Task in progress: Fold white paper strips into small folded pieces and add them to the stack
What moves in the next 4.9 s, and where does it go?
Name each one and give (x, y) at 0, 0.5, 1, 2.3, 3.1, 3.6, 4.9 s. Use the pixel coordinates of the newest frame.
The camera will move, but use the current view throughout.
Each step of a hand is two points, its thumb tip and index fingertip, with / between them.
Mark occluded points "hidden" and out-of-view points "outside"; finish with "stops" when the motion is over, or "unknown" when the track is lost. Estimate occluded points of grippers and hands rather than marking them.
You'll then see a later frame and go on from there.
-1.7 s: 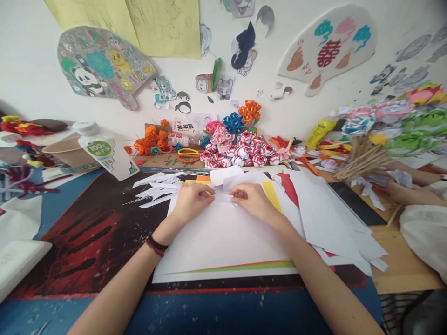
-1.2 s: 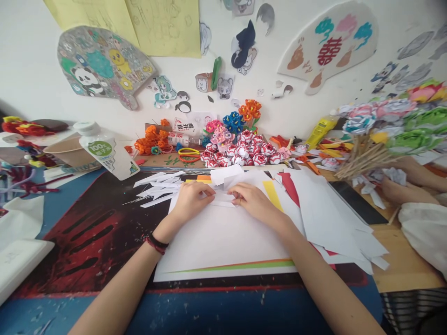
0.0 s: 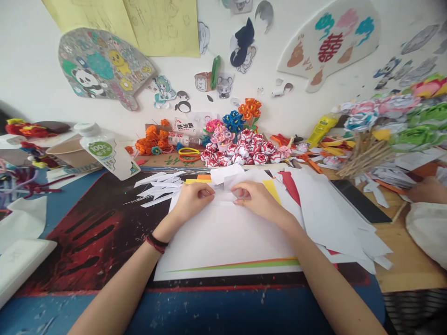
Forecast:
left hand: (212, 196)/(214, 196) (213, 197)/(216, 195) (213, 195)/(217, 196) (219, 199)/(219, 201) (217, 199)/(217, 202) (216, 198)/(217, 201) (215, 204)/(211, 206)
right hand: (237, 201)/(231, 192) (238, 197)/(235, 197) (236, 194)/(231, 196) (230, 200)/(227, 199) (232, 199)/(230, 202) unknown

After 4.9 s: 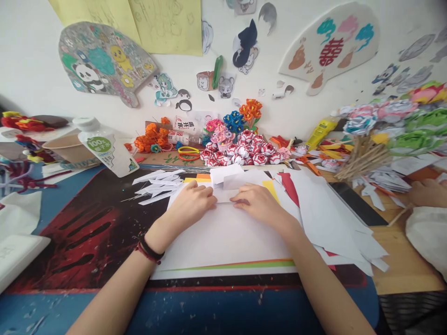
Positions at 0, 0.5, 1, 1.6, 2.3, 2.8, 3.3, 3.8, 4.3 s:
white paper strip: hidden hidden hidden hidden (237, 179) (226, 187) (229, 187) (226, 188) (221, 200)
left hand: (214, 203)/(210, 205) (220, 200)/(217, 202) (218, 197)/(221, 203) (217, 198)/(223, 202) (187, 172)/(187, 166) (221, 191)/(220, 195) (217, 197)/(227, 183) (225, 195)/(224, 184) (224, 190)/(223, 193)
right hand: (236, 202)/(231, 202) (230, 198)/(228, 200) (238, 198)/(235, 204) (231, 198)/(230, 203) (250, 177)/(250, 178) (233, 188)/(230, 182) (231, 187)/(225, 194) (230, 189)/(228, 199) (228, 192)/(227, 197)

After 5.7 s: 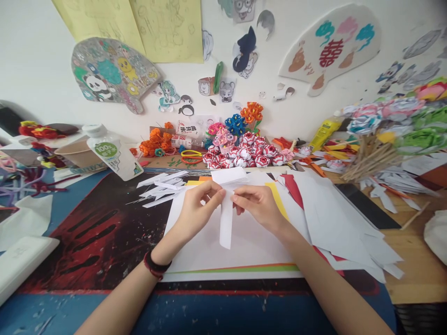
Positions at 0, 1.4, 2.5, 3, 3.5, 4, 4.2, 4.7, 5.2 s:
white paper strip: (226, 217) (232, 212) (236, 201) (240, 195) (228, 206) (225, 199) (225, 191) (234, 184) (231, 180)
left hand: (225, 191)/(223, 200) (229, 194)/(228, 205) (234, 201)/(229, 214) (222, 192)/(214, 209) (228, 195)/(227, 205) (222, 189)/(222, 200) (222, 189)/(221, 200) (222, 191)/(220, 206) (220, 188)/(217, 207)
right hand: (233, 198)/(231, 204) (237, 191)/(235, 194) (243, 183)/(242, 185) (251, 178)/(249, 183) (237, 188)/(236, 192) (218, 179)/(225, 187) (223, 168)/(226, 175) (237, 164)/(236, 170) (234, 170)/(225, 167)

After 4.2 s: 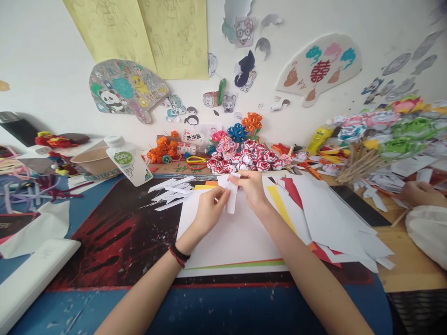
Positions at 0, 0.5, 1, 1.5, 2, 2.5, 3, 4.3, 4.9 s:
white paper strip: (232, 193) (240, 187) (237, 183) (239, 178) (226, 190) (223, 199) (232, 199) (236, 196) (237, 197)
left hand: (230, 191)/(228, 202) (230, 193)/(228, 207) (228, 191)/(225, 207) (225, 188)/(225, 205) (222, 188)/(222, 191) (216, 186)/(216, 189) (222, 188)/(223, 185) (226, 189)/(222, 192) (227, 193)/(221, 195)
right hand: (230, 173)/(232, 179) (243, 169)/(242, 174) (241, 174)/(231, 172) (244, 169)/(235, 168) (229, 184)/(223, 184) (225, 193)/(222, 197) (225, 191)/(221, 193) (228, 193)/(232, 197) (228, 194)/(247, 197)

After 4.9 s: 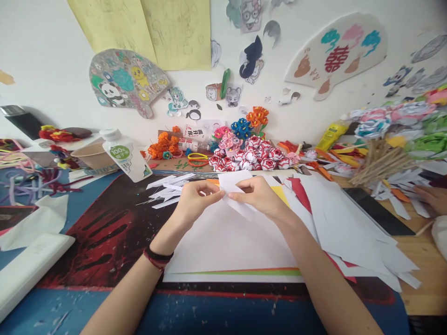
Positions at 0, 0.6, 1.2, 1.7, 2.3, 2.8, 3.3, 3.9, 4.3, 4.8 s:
white paper strip: (238, 198) (237, 197) (235, 194) (236, 195) (235, 194) (234, 190) (235, 190) (236, 189) (232, 170) (226, 171)
left hand: (228, 193)/(221, 195) (226, 190)/(222, 194) (222, 184)/(222, 193) (224, 187)/(224, 193) (221, 186)/(221, 191) (226, 189)/(222, 202) (229, 192)/(224, 203) (225, 187)/(223, 190) (221, 182)/(216, 188) (223, 186)/(221, 190)
right hand: (228, 194)/(250, 199) (229, 193)/(250, 198) (230, 192)/(237, 200) (229, 190)/(236, 198) (230, 192)/(228, 195) (231, 189)/(228, 192) (233, 188)/(233, 193) (232, 191)/(236, 195) (230, 182)/(230, 179) (231, 180)/(231, 186)

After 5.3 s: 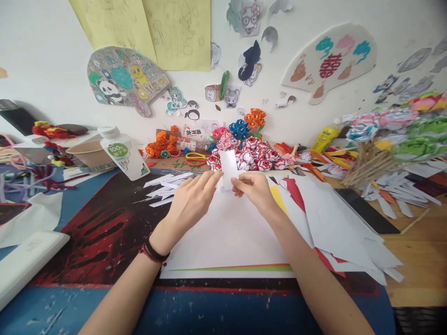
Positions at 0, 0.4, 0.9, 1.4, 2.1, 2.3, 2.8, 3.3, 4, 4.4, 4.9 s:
left hand: (215, 188)/(222, 176) (215, 190)/(223, 190) (219, 181)/(218, 187) (219, 180)/(219, 187) (219, 180)/(219, 186) (218, 180)/(218, 187) (219, 180)/(219, 187) (219, 180)/(219, 187) (230, 188)/(223, 199) (230, 187)/(229, 194) (231, 187)/(230, 194)
right hand: (230, 177)/(234, 188) (228, 181)/(230, 190) (225, 185)/(222, 190) (226, 183)/(226, 191) (226, 182)/(226, 191) (224, 187)/(221, 186) (225, 184)/(225, 193) (225, 184)/(226, 194) (228, 181)/(229, 192) (227, 182)/(229, 193) (231, 180)/(232, 190)

